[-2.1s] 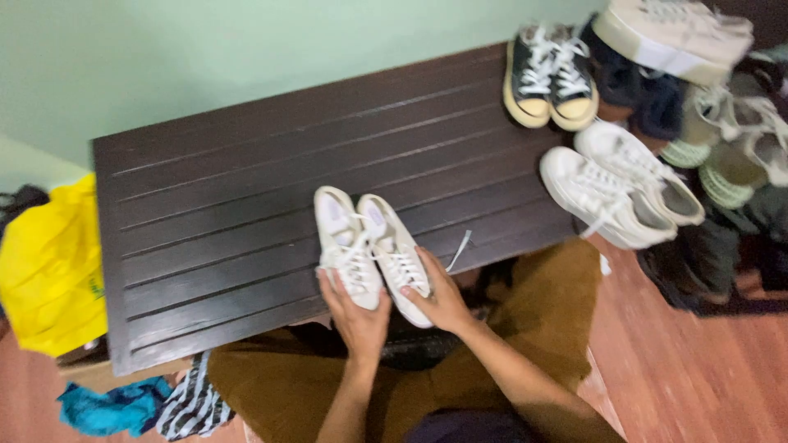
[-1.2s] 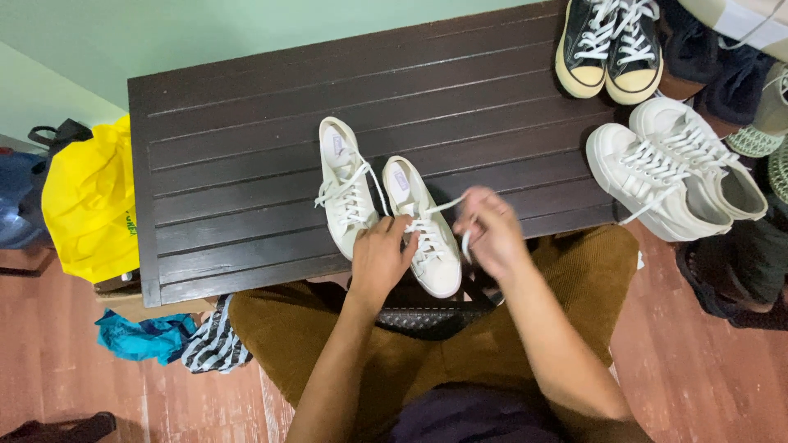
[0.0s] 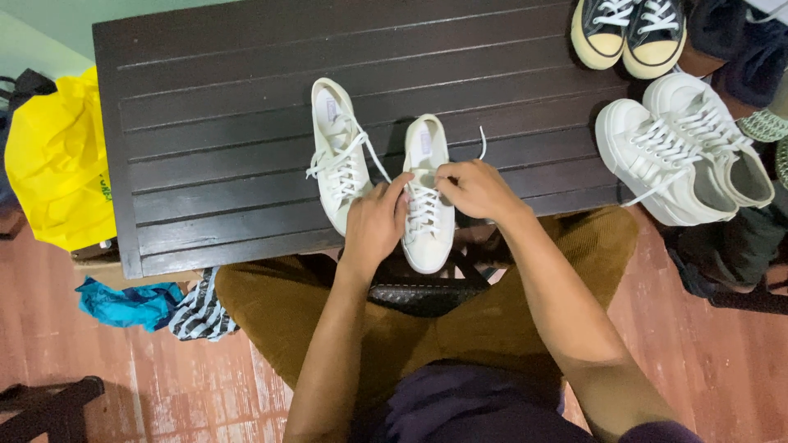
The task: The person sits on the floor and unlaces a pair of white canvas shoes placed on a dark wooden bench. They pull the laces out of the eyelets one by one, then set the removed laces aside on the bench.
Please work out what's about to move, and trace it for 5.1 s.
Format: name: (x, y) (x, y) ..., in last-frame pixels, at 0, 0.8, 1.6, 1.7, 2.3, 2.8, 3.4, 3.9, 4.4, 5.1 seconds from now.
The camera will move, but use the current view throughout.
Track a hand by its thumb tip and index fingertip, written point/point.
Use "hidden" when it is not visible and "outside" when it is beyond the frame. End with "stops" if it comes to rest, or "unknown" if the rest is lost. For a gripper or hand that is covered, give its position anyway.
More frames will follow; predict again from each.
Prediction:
white shoelace: (425, 199) (425, 195) (441, 189) (440, 192) (444, 196) (454, 186) (426, 197) (400, 202) (428, 205) (434, 208)
left hand: (405, 196)/(411, 172) (404, 194)/(410, 179) (410, 190)/(407, 184) (410, 191)/(407, 184) (412, 194)/(407, 185) (411, 194)/(414, 191) (389, 209)/(384, 225) (251, 215)/(267, 232) (415, 201)/(416, 190) (417, 184)/(378, 147)
right hand: (441, 181)/(429, 183) (438, 180)/(437, 188) (478, 184)/(472, 194) (478, 188)/(476, 201) (501, 207)/(490, 214) (494, 198)/(501, 177) (444, 179)/(435, 183) (436, 197)/(425, 179) (428, 199)/(421, 204) (440, 220)/(449, 226)

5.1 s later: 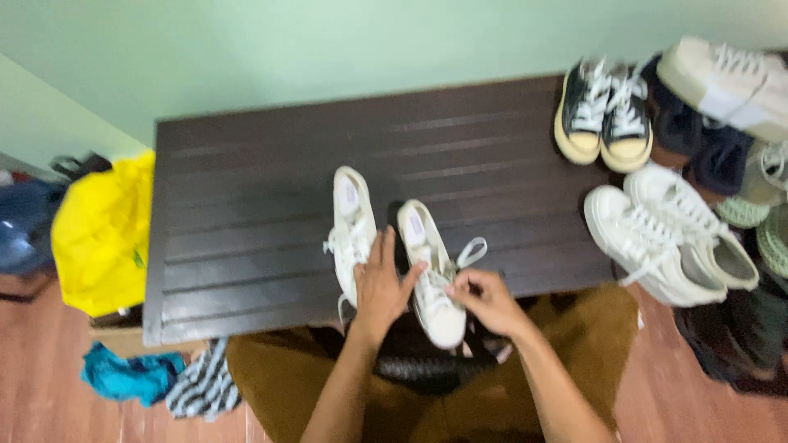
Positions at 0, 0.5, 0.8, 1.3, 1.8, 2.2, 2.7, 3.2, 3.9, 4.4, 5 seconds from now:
white shoelace: (441, 282) (447, 278) (446, 277) (447, 277) (457, 268) (469, 253) (454, 258) (453, 263) (455, 268) (439, 280) (428, 266)
left hand: (426, 260)/(391, 228) (425, 267)/(407, 260) (410, 267)/(405, 272) (421, 266)/(409, 256) (419, 267)/(406, 255) (432, 277)/(426, 251) (442, 292)/(435, 294) (452, 283)/(447, 294) (458, 290)/(468, 300) (406, 275)/(415, 253) (373, 268)/(366, 243)
right hand: (447, 294)/(454, 299) (438, 287)/(437, 302) (480, 276)/(475, 291) (483, 289)/(470, 295) (530, 292)/(517, 289) (504, 259)/(520, 235) (445, 295)/(451, 263) (446, 294)/(457, 264) (443, 294)/(449, 267) (440, 290)/(445, 264) (436, 285)/(450, 255)

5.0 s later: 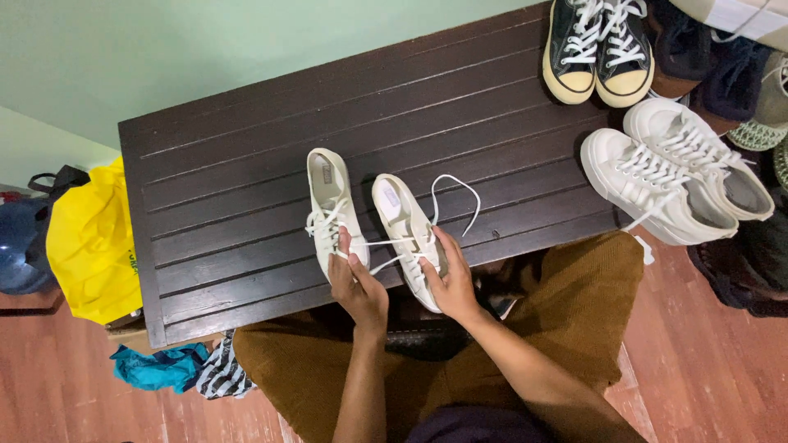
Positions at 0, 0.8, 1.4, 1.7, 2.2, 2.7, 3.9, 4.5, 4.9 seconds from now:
white shoelace: (409, 245) (422, 246) (423, 250) (435, 250) (434, 249) (440, 247) (442, 258) (459, 222) (434, 243)
left hand: (349, 256)/(339, 231) (419, 262)/(408, 236) (422, 263)/(420, 237) (419, 264)/(415, 242) (418, 266)/(416, 245) (417, 265)/(413, 243) (417, 265)/(414, 244) (426, 266)/(422, 256) (407, 256)/(407, 266)
right hand: (423, 261)/(434, 228) (428, 258)/(420, 234) (428, 251)/(423, 247) (449, 252)/(445, 249) (456, 244)/(457, 253) (486, 241)/(476, 249) (510, 269)/(489, 270) (446, 267)/(460, 233) (425, 257)/(434, 247)

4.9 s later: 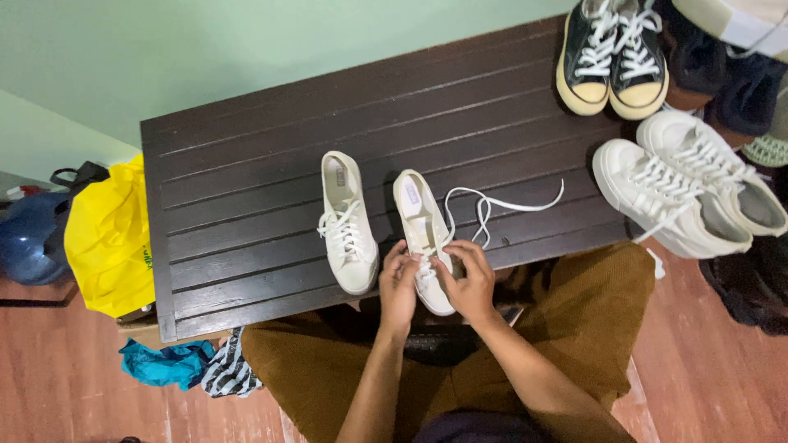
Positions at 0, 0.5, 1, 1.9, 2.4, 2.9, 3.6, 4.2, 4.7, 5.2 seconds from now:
white shoelace: (443, 246) (430, 251) (428, 256) (417, 260) (414, 262) (436, 261) (424, 266) (440, 258) (429, 260) (447, 251)
left hand: (417, 258)/(417, 268) (375, 260)/(390, 276) (393, 268)/(407, 279) (309, 298)/(323, 307) (342, 272)/(339, 261) (411, 254)/(390, 233) (423, 277)/(404, 253) (426, 273)/(422, 250) stops
right hand: (434, 260)/(444, 250) (433, 258)/(441, 255) (435, 256)/(442, 252) (434, 263)/(447, 245) (426, 252)/(448, 244) (448, 244)/(453, 240) (429, 265)/(420, 257) (462, 254)/(462, 234) (431, 260)/(420, 247) (473, 239)/(472, 238)

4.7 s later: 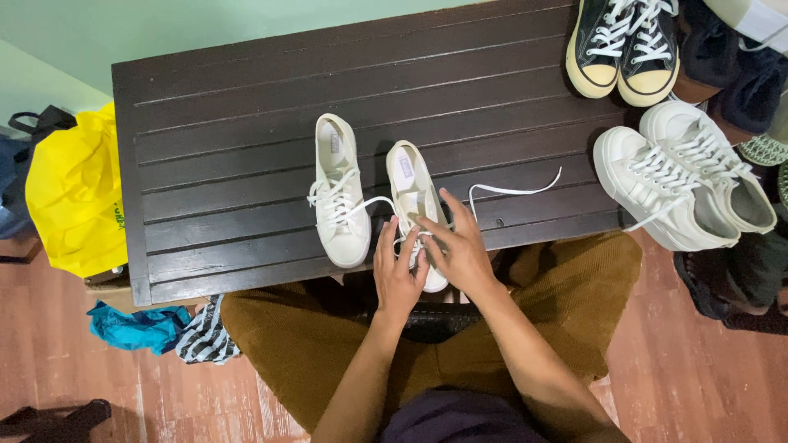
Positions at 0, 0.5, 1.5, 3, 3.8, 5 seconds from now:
white shoelace: (425, 237) (443, 229) (454, 223) (485, 221) (441, 230) (424, 240)
left hand: (421, 250)/(417, 227) (419, 250)/(416, 228) (421, 250)/(418, 232) (428, 246)/(428, 243) (379, 245)/(382, 257) (319, 259)/(333, 253)
right hand: (426, 238)/(416, 223) (472, 219)/(471, 218) (482, 213)/(487, 199) (434, 246)/(441, 235) (429, 241)/(442, 228) (431, 245)/(440, 222)

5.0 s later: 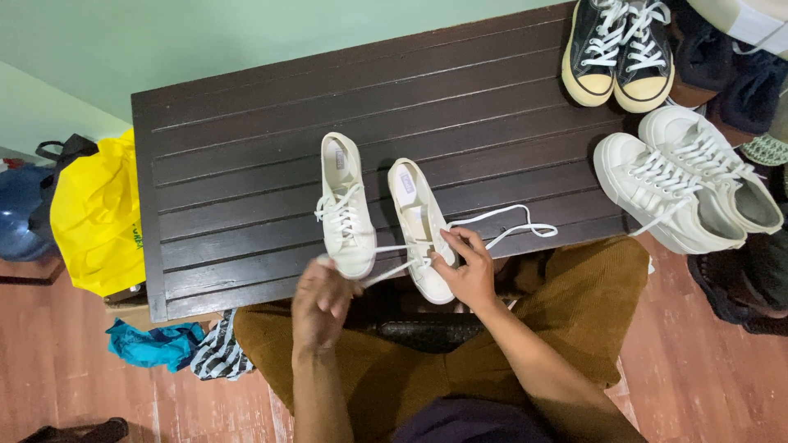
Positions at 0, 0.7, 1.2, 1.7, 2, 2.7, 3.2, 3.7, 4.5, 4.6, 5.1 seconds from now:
white shoelace: (425, 250) (413, 262) (466, 233) (442, 254) (441, 259) (455, 259) (457, 260) (460, 259) (471, 229) (471, 229) (462, 237)
left hand: (325, 271)/(338, 265) (264, 251)/(256, 224) (422, 266)/(412, 233) (425, 271)/(422, 244) stops
right hand: (434, 254)/(442, 232) (433, 252)/(441, 229) (434, 256)/(428, 243) (451, 249)/(445, 259) (427, 273)/(442, 279) (474, 257)/(466, 267) (488, 266)/(471, 268) (508, 274)/(486, 277) (482, 237)/(485, 231) (455, 252)/(450, 241) (449, 250)/(446, 249)

